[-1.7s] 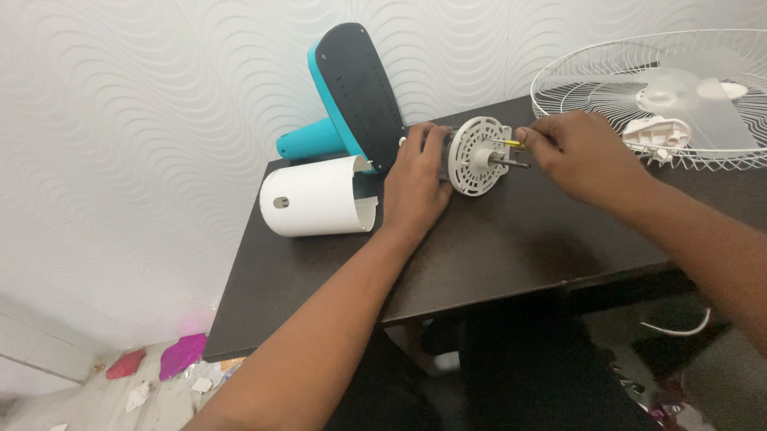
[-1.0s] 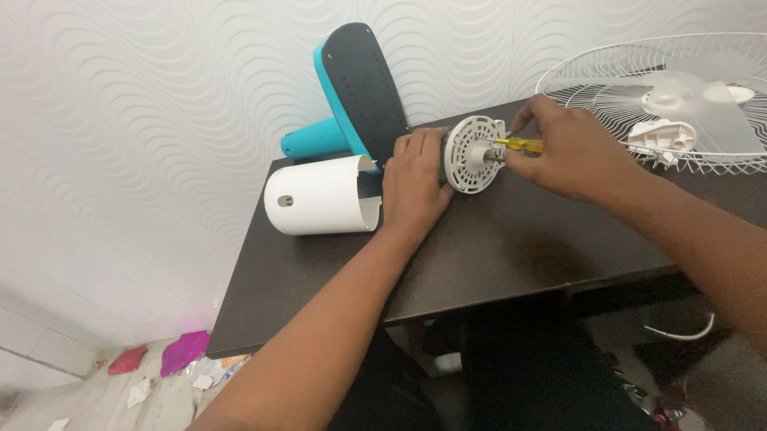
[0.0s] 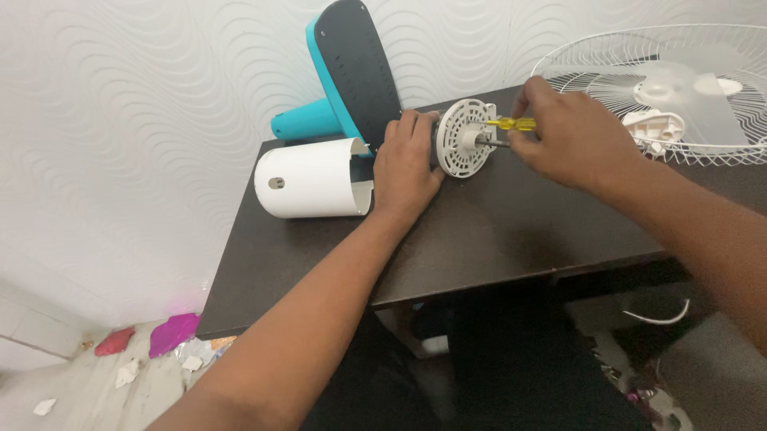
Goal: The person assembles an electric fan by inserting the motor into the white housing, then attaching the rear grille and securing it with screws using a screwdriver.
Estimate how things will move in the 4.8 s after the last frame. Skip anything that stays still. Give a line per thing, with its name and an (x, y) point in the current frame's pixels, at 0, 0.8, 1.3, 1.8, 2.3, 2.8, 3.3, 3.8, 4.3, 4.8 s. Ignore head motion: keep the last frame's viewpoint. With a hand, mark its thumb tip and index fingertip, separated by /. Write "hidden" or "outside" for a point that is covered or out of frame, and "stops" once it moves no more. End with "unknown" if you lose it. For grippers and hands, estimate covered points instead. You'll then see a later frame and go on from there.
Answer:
yellow screwdriver: (515, 123) (515, 129) (499, 132) (491, 135) (502, 137) stops
left hand: (442, 170)/(436, 118) (421, 160)/(427, 115) (457, 141)/(447, 121) (445, 138)/(447, 116) stops
right hand: (510, 141)/(530, 119) (507, 133)/(528, 126) (500, 134)/(523, 133) (498, 142)/(524, 143) (491, 139)/(512, 138) (481, 145)/(504, 124) (485, 144)/(503, 127) (482, 145)/(501, 133) stops

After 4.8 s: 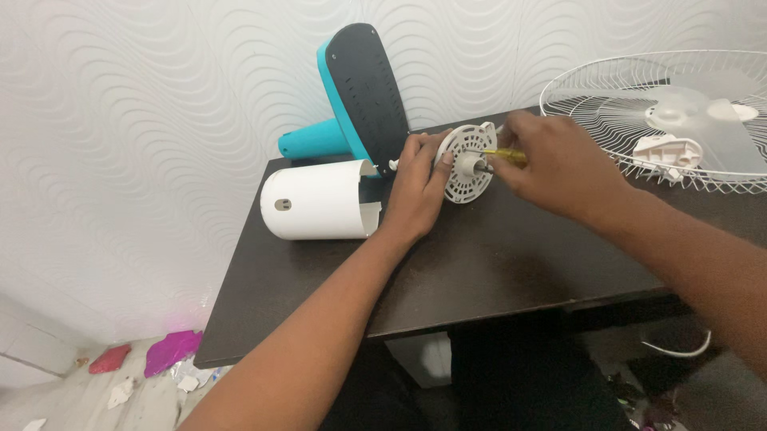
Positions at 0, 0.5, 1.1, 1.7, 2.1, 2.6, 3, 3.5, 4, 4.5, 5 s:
fan motor with white perforated cover: (460, 163) (462, 163) (463, 162) (463, 162) (464, 163) (464, 161) (466, 162) (475, 158) stops
yellow screwdriver: (507, 153) (507, 152) (509, 153) (502, 156) (510, 156) (515, 161) (547, 154) (578, 195) (570, 192) (559, 201) (559, 201)
small metal screw: hidden hidden hidden hidden hidden hidden hidden (561, 165) (551, 166) (541, 168) (532, 169)
left hand: (448, 153)/(452, 132) (448, 154)/(451, 132) (449, 152)/(451, 130) (450, 153)/(452, 132) (451, 154)/(453, 131) (451, 152)/(454, 130) (453, 152)/(453, 128) (458, 158)/(452, 133) (485, 201)/(462, 128) (478, 207)/(472, 120) (480, 208)/(482, 129)
right hand: (488, 163)/(508, 151) (489, 161)/(504, 146) (496, 157)/(516, 153) (498, 157)/(524, 165) (495, 161)/(517, 155) (496, 160)/(520, 161) (541, 161)/(563, 167) (567, 178)/(570, 172) (568, 172)/(552, 173) (552, 180)/(543, 174) (540, 177)/(535, 171)

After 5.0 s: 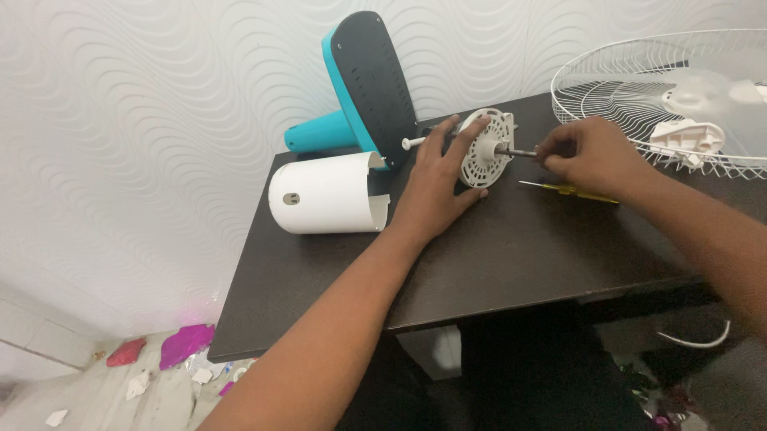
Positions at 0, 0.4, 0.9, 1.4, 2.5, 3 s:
fan motor with white perforated cover: (479, 148) (478, 149) (466, 141) (453, 132) (465, 137) (465, 140)
small metal screw: (538, 158) (510, 162) (482, 121) (508, 87) (491, 117) (494, 125)
left hand: (485, 199)/(486, 118) (483, 199)/(484, 119) (492, 184)/(422, 92) (482, 159)/(421, 99) (490, 174)/(431, 102) (490, 180)/(438, 105)
right hand: (546, 167)/(541, 160) (516, 172)/(514, 148) (486, 130)/(488, 121) (505, 95)/(499, 73) (497, 126)/(500, 109) (497, 136)/(505, 113)

